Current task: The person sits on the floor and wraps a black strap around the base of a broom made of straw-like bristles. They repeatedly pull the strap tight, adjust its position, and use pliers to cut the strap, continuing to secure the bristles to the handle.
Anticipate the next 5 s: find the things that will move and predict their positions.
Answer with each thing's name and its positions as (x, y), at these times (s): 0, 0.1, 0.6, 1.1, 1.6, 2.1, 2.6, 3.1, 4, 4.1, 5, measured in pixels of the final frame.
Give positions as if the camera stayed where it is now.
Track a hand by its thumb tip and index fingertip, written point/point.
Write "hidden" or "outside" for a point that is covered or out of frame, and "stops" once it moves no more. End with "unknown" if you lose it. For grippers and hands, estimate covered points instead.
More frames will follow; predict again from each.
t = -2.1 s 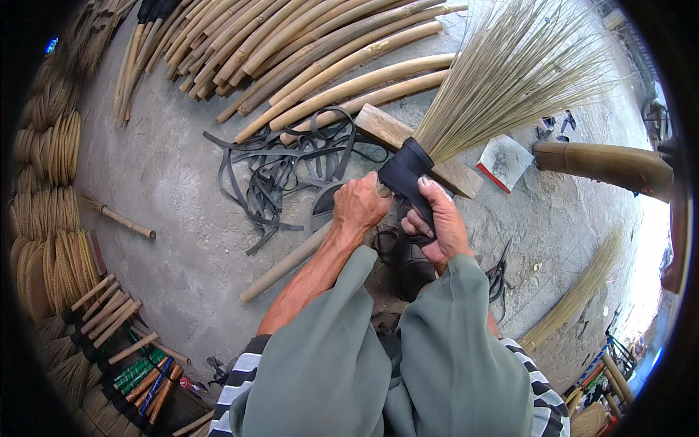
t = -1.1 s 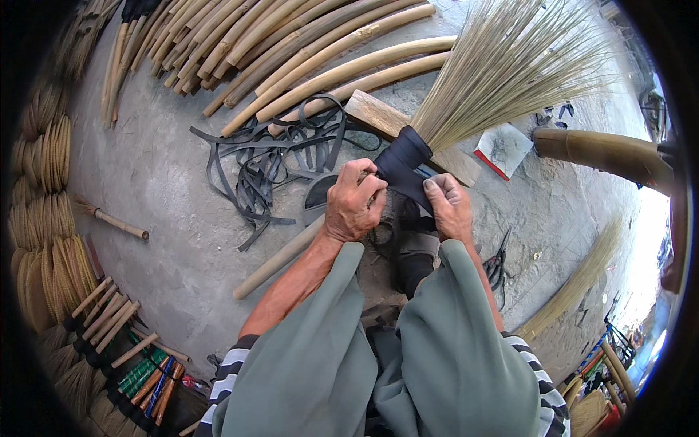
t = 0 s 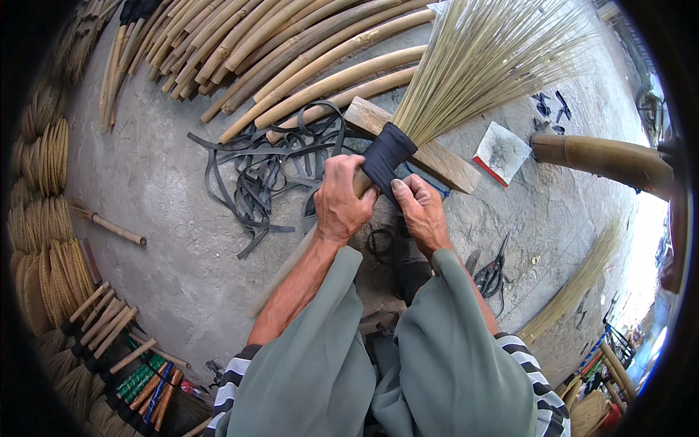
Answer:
straw broom with wooden handle: (413, 118) (412, 118) (413, 118) (427, 129) (428, 130) (422, 126) (421, 120) (431, 124) (431, 120) (424, 115) (417, 109)
black rubber strap: (388, 160) (386, 159) (387, 156) (398, 168) (396, 171) (393, 161) (395, 157) (404, 162) (400, 158) (396, 150) (392, 154)
left hand: (372, 181)/(361, 165) (368, 183)/(365, 170) (370, 184)/(355, 169) (378, 188)/(361, 182) (378, 187)/(363, 180) (375, 181)/(360, 159) (382, 185)/(361, 164) (395, 192)/(379, 170) (371, 174)/(368, 167) (370, 171)/(365, 159) (376, 179)/(361, 173)
right hand: (394, 181)/(402, 198) (393, 181)/(400, 197) (388, 173)/(399, 183) (402, 175)/(401, 193) (400, 183)/(401, 200) (396, 181)/(405, 202) (390, 173)/(392, 193) (403, 180)/(409, 196) (398, 175)/(408, 189) (390, 169)/(402, 182) (401, 168)/(400, 176)

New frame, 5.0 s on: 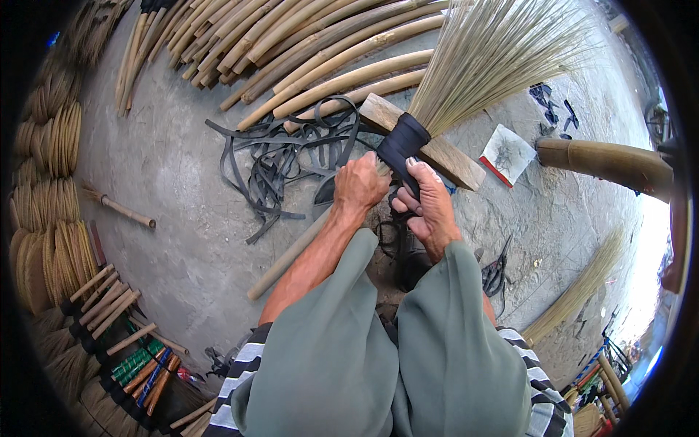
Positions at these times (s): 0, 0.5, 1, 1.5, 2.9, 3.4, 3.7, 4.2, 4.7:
straw broom with wooden handle: (428, 108) (427, 109) (439, 117) (431, 109) (419, 100) (419, 101) (432, 110) stops
black rubber strap: (403, 146) (401, 144) (411, 147) (408, 137) (393, 135) (395, 134) (406, 141) stops
left hand: (386, 172)/(372, 166) (388, 174)/(376, 146) (397, 175)/(382, 153) (386, 132)/(382, 136) (387, 143)/(371, 132) (390, 147)/(375, 134) (401, 155)/(383, 136) stops
right hand: (411, 160)/(409, 168) (403, 164)/(411, 184) (405, 166)/(413, 177) (400, 160)/(406, 168) (443, 218)/(441, 227) (464, 256)/(469, 254) (471, 212)/(473, 208) (515, 182)/(515, 182) (508, 171)/(510, 170)

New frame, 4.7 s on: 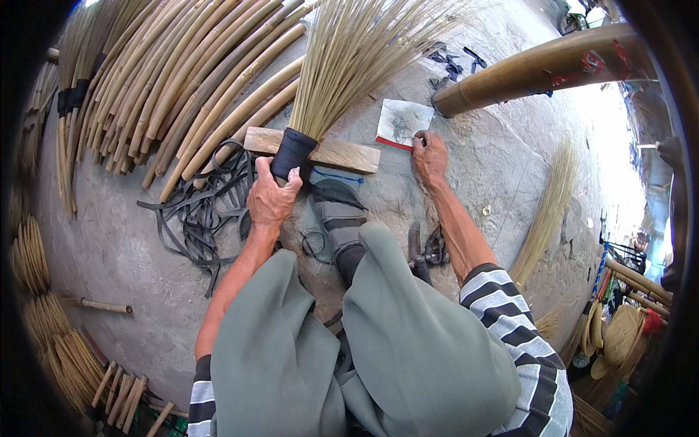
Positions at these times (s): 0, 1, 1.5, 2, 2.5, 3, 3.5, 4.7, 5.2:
right hand: (416, 139)/(417, 137) (410, 140)/(413, 139) (445, 152)/(444, 152) (450, 155)/(451, 152) (446, 156)/(445, 155) (442, 149)/(444, 145) (315, 168)/(321, 151) (293, 167)/(288, 159) (319, 160)/(321, 142)

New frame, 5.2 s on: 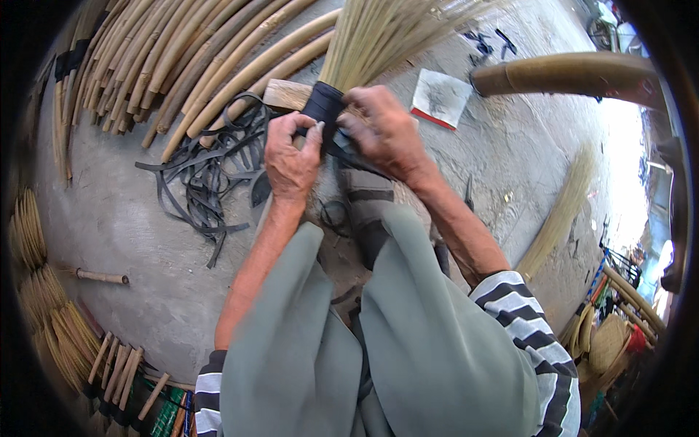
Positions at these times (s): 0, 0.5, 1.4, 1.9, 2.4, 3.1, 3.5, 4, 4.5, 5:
hammer with black handle: (441, 257) (446, 261) (447, 242) (370, 140) (343, 135) (350, 122) (352, 120) (361, 116) (345, 138) (420, 161)
left hand: (316, 129)/(308, 124) (309, 125)/(302, 122) (313, 124)/(304, 120) (320, 124)/(310, 120) (321, 123)/(310, 119) (325, 127)/(301, 112) (331, 128)/(299, 111) (336, 127)/(301, 116) (335, 129)/(301, 118) (336, 130)/(294, 118)
right hand: (355, 122)/(358, 103) (450, 243)/(455, 238) (444, 259)/(455, 249) (375, 168)/(382, 147) (365, 155)/(368, 133) (371, 149)/(375, 127) (365, 148)/(370, 126) (369, 148)/(375, 128) (363, 154)/(368, 135) (416, 187)/(422, 176)

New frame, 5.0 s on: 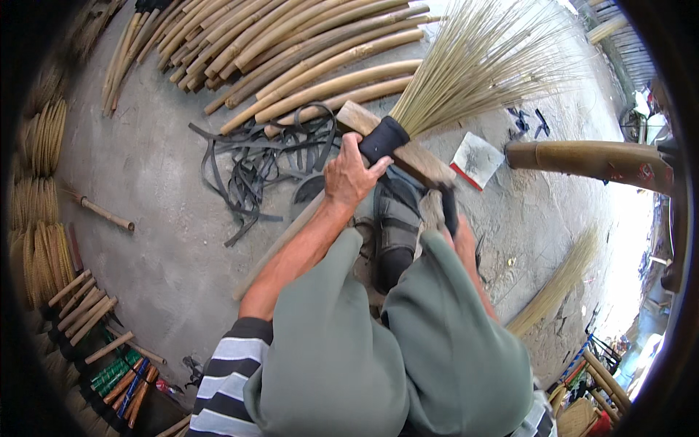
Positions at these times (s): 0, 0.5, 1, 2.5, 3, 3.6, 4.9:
hammer with black handle: (449, 208) (455, 277) stops
left hand: (389, 161)/(357, 139) (377, 159)/(350, 139) (374, 160)/(348, 139) (381, 161)/(353, 140) (381, 162)/(355, 140) (365, 174)/(353, 143) (364, 177)/(352, 152)
right hand: (438, 229)/(446, 222) (459, 272)/(466, 273) (497, 170)/(497, 166) (488, 188)/(490, 185) (479, 177)/(481, 174) (474, 173)/(481, 176) (430, 188)/(442, 156)

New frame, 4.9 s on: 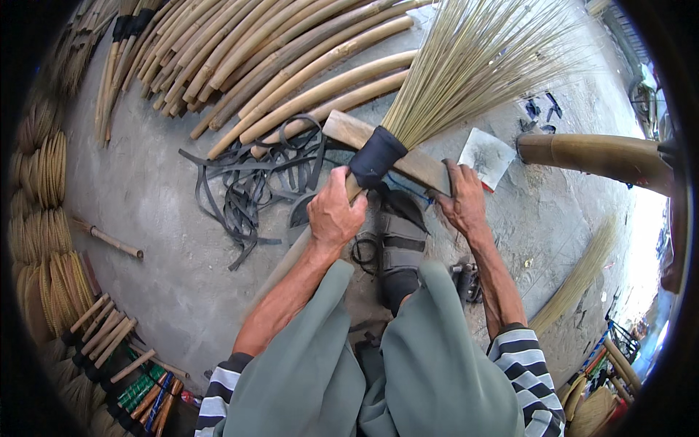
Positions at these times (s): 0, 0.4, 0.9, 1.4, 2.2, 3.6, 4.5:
straw broom with wooden handle: (404, 122) (405, 123) (404, 121) (405, 123) (392, 110) (400, 121) (434, 145)
black rubber strap: (377, 158) (377, 161) (375, 163) (376, 163) (367, 151) (372, 160) (396, 178)
left hand: (361, 194)/(345, 168) (358, 196)/(343, 168) (364, 185)/(343, 164) (350, 188)/(347, 184) (357, 179)/(336, 160) (364, 189)/(346, 176) (372, 211)/(362, 195)
right hand: (436, 195)/(447, 160) (381, 197)/(393, 179) (371, 211)/(374, 211) (378, 209)/(392, 223) (368, 184)/(370, 189) (379, 207)/(380, 218) (386, 208)/(396, 212)

